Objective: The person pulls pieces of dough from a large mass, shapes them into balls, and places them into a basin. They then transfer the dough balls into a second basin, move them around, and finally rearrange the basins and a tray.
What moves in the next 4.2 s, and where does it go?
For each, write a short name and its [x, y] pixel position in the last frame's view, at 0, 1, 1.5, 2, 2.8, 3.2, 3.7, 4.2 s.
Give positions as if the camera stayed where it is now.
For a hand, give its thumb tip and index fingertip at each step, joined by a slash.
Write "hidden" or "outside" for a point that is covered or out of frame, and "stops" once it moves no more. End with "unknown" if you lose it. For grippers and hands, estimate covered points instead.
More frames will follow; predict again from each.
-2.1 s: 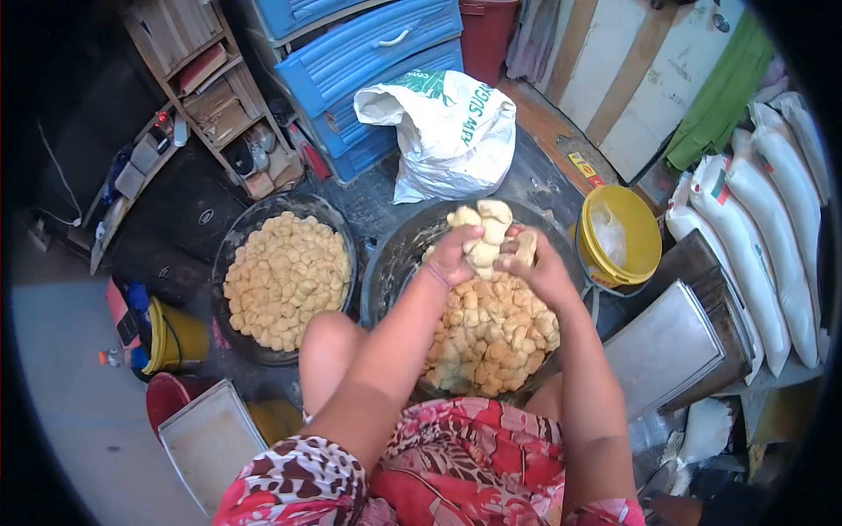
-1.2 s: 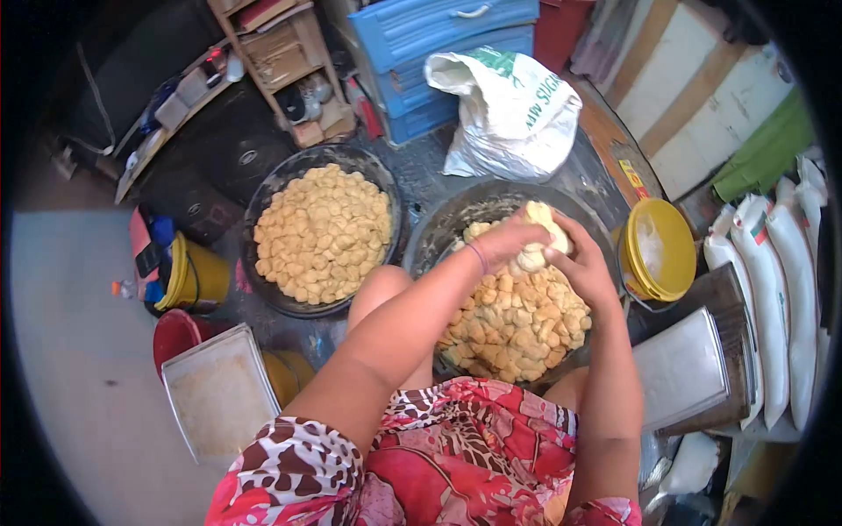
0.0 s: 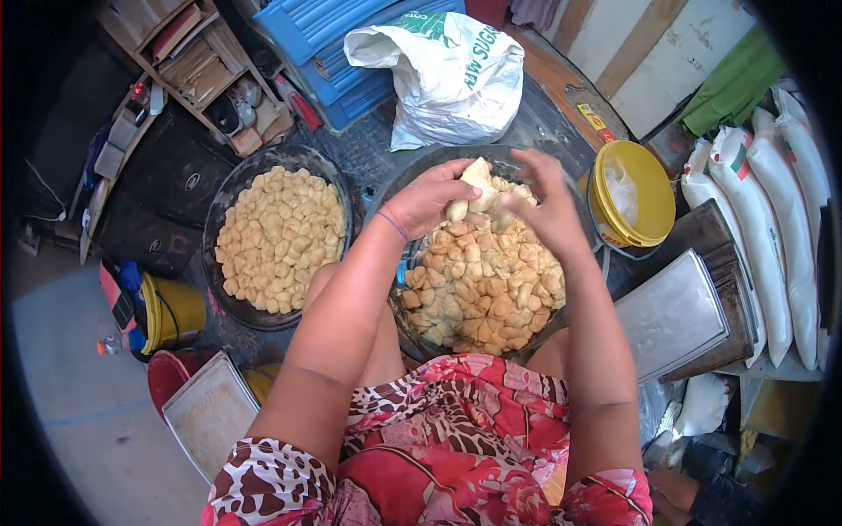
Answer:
clump of dough pieces: [474, 188] [448, 210] hidden hidden hidden hidden hidden hidden
left hand: [483, 176]/[490, 169] [467, 210]/[465, 196] [477, 218]/[478, 209] [445, 221]/[442, 218] [421, 259]/[418, 270] [418, 251]/[416, 256] [409, 283]/[408, 286] [422, 274]/[418, 274]
right hand: [513, 182]/[515, 158] outside outside outside [429, 198]/[442, 187] [448, 276]/[434, 260] [431, 315]/[420, 295] [430, 253]/[430, 238]

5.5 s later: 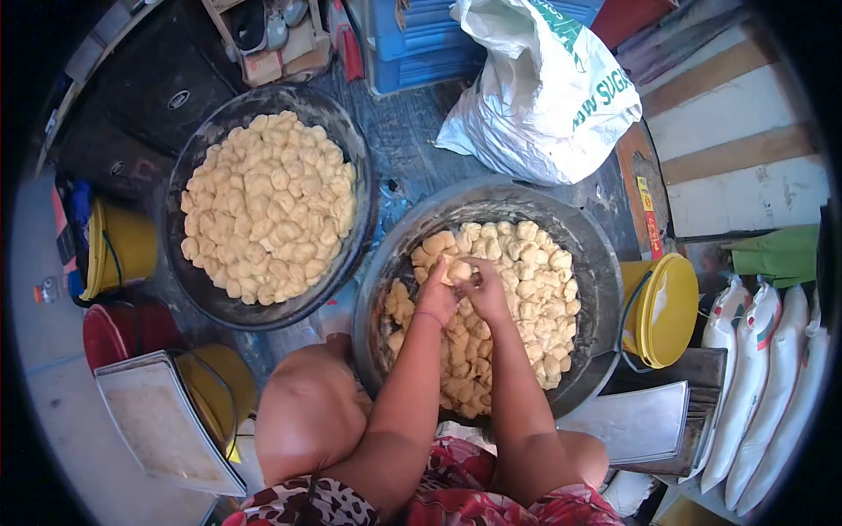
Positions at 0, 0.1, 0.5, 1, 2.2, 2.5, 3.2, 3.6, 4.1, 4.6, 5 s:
left hand: [442, 256]/[458, 255] [437, 254]/[454, 251] [465, 259]/[469, 253] [420, 257]/[411, 240] [440, 317]/[430, 306] [451, 341]/[442, 316] [480, 297]/[474, 298] [448, 258]/[436, 253] [488, 279]/[475, 262] [474, 285]/[458, 266] [470, 263]/[461, 260]
right hand: [457, 281]/[466, 255] [468, 270]/[475, 255] [470, 270]/[472, 261] [508, 257]/[522, 254] [466, 345]/[470, 317] [511, 299]/[536, 286] [505, 303]/[537, 294] [548, 258]/[567, 251] [536, 283]/[535, 267] [509, 333]/[504, 307] [480, 308]/[500, 288]

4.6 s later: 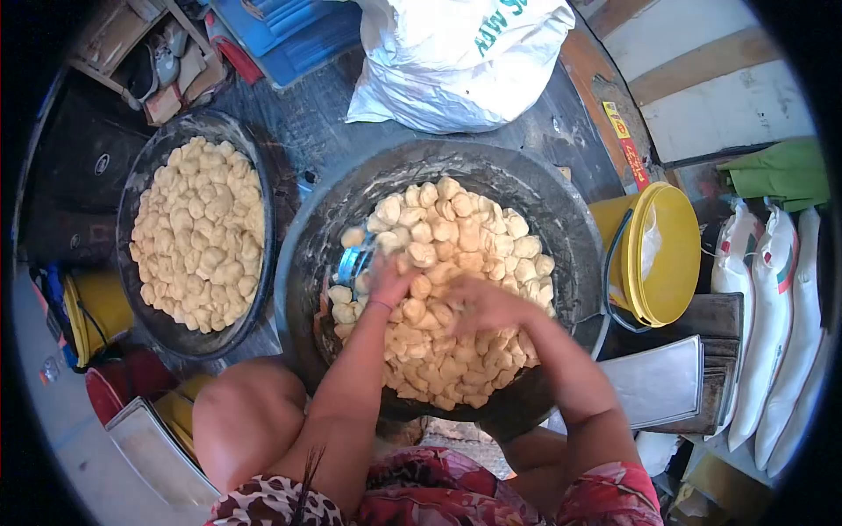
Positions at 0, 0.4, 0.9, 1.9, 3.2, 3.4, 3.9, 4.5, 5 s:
handful of dough balls: hidden hidden hidden hidden [471, 303] [455, 285] [119, 276] hidden hidden
left hand: [418, 264]/[400, 246] [401, 242]/[395, 239] [471, 353]/[475, 314] [473, 277]/[453, 271] [456, 322]/[455, 278] [430, 312]/[441, 249] [100, 232]/[87, 192] [400, 291]/[369, 274] [431, 236]/[416, 240]
right hand: [451, 319]/[446, 286] [419, 293]/[443, 263] [481, 321]/[503, 284] [480, 289]/[517, 268] [464, 320]/[481, 282] [446, 321]/[463, 267] [67, 278]/[86, 213] [503, 325]/[536, 326] [472, 240]/[491, 221]

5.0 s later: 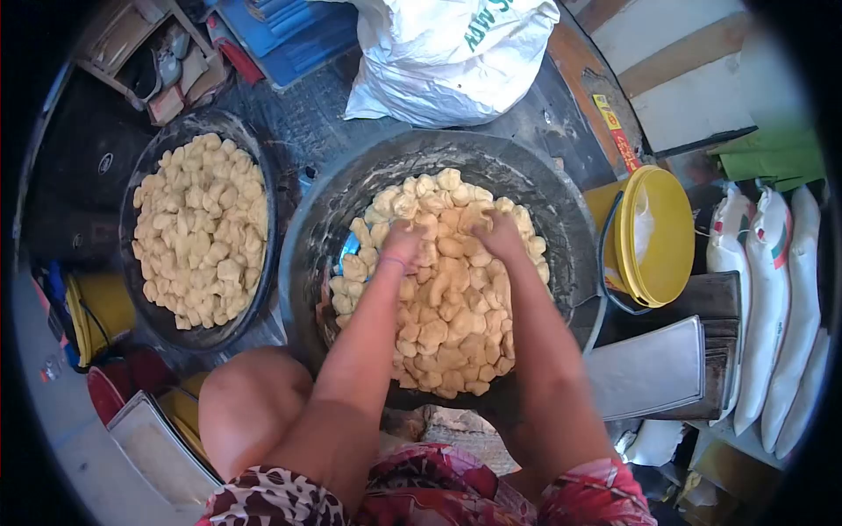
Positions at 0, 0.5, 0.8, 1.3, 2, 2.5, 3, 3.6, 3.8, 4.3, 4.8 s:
handful of dough balls: hidden hidden hidden hidden [440, 293] [440, 281] [454, 280] [61, 186] [77, 197] hidden hidden
left hand: [429, 224]/[415, 229] [416, 222]/[410, 220] [412, 233]/[398, 226] [416, 258]/[416, 260] [442, 314]/[423, 270] [426, 309]/[421, 256] [432, 320]/[432, 256] [57, 234]/[57, 208] [40, 219]/[72, 204] [290, 170]/[288, 166] [408, 275]/[367, 275]
right hand: [469, 227]/[487, 209] [450, 285]/[450, 253] [475, 212]/[480, 201] [457, 320]/[457, 283] [449, 322]/[458, 268] [456, 309]/[452, 251] [469, 304]/[466, 241] [52, 196]/[57, 163] [73, 216]/[82, 163] [493, 248]/[510, 222] [445, 312]/[482, 292]

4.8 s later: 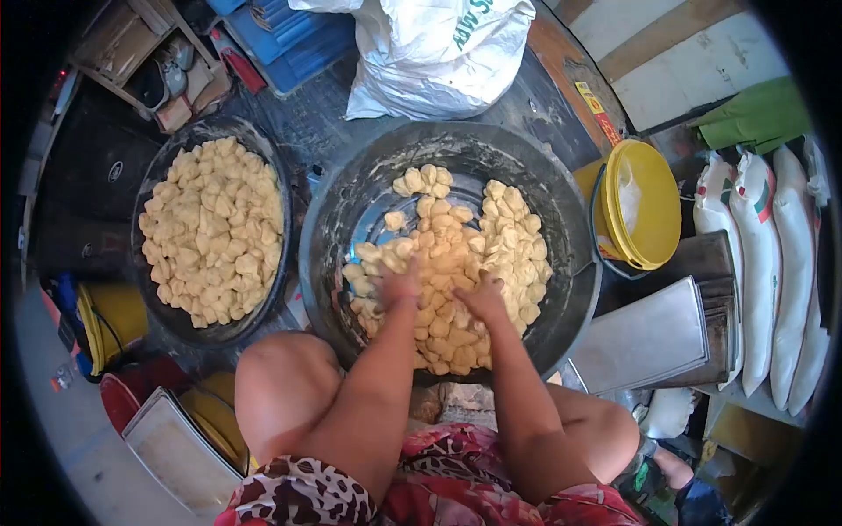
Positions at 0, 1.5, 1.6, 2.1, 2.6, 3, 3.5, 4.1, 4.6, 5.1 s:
handful of dough balls: hidden [446, 251] [427, 223] [163, 213] hidden hidden hidden hidden hidden hidden
handful of dough balls: hidden hidden hidden hidden hidden hidden hidden [438, 297] [433, 276] [161, 213]
left hand: [416, 255]/[377, 259] [431, 269]/[432, 227] [399, 246]/[412, 194] [142, 206]/[123, 186] [373, 214]/[367, 209] [398, 207]/[381, 203] [429, 292]/[408, 286] [428, 293]/[396, 275] [428, 262]/[408, 245] [143, 176]/[156, 173]
right hand: [453, 287]/[485, 268] [464, 271]/[481, 228] [450, 249]/[469, 193] [153, 207]/[158, 174] [483, 253]/[508, 234] [429, 199]/[458, 185] [424, 303]/[432, 280] [435, 339]/[457, 292] [435, 294]/[443, 257] [122, 246]/[142, 180]

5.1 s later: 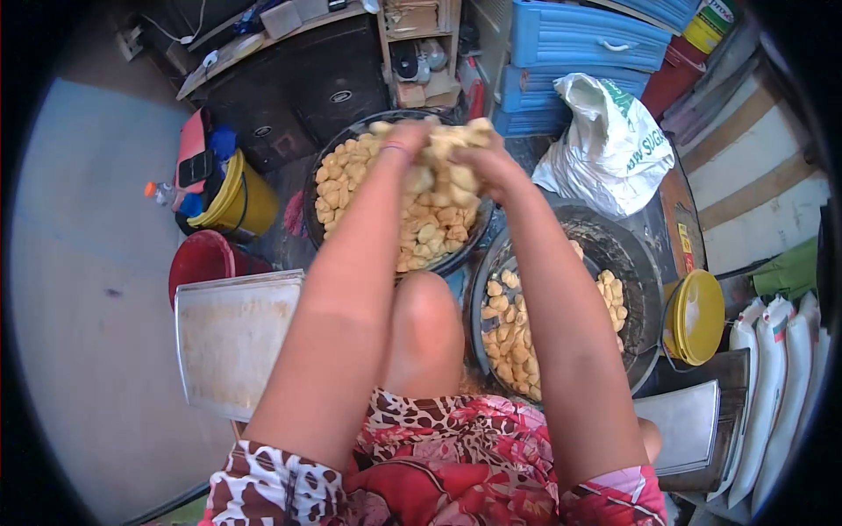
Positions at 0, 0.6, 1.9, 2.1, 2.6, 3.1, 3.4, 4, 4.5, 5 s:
large handful of dough balls: hidden hidden [532, 366] [532, 364] [531, 367] [536, 363] [544, 356] [489, 187] hidden hidden
left hand: [431, 122]/[433, 128] [544, 244]/[533, 243] [505, 329]/[495, 339] [511, 327]/[498, 335] [515, 331]/[501, 335] [529, 332]/[521, 346] [547, 326]/[537, 339] [494, 132]/[478, 145] [415, 282]/[414, 288] [403, 315]/[397, 305]
right hand: [454, 150]/[474, 129] [587, 311]/[608, 304] [585, 359]/[579, 373] [570, 358]/[574, 374] [569, 358]/[549, 368] [569, 352]/[545, 357] [573, 350]/[553, 350] [531, 167]/[503, 170] [521, 268]/[522, 265] [520, 317]/[523, 312]

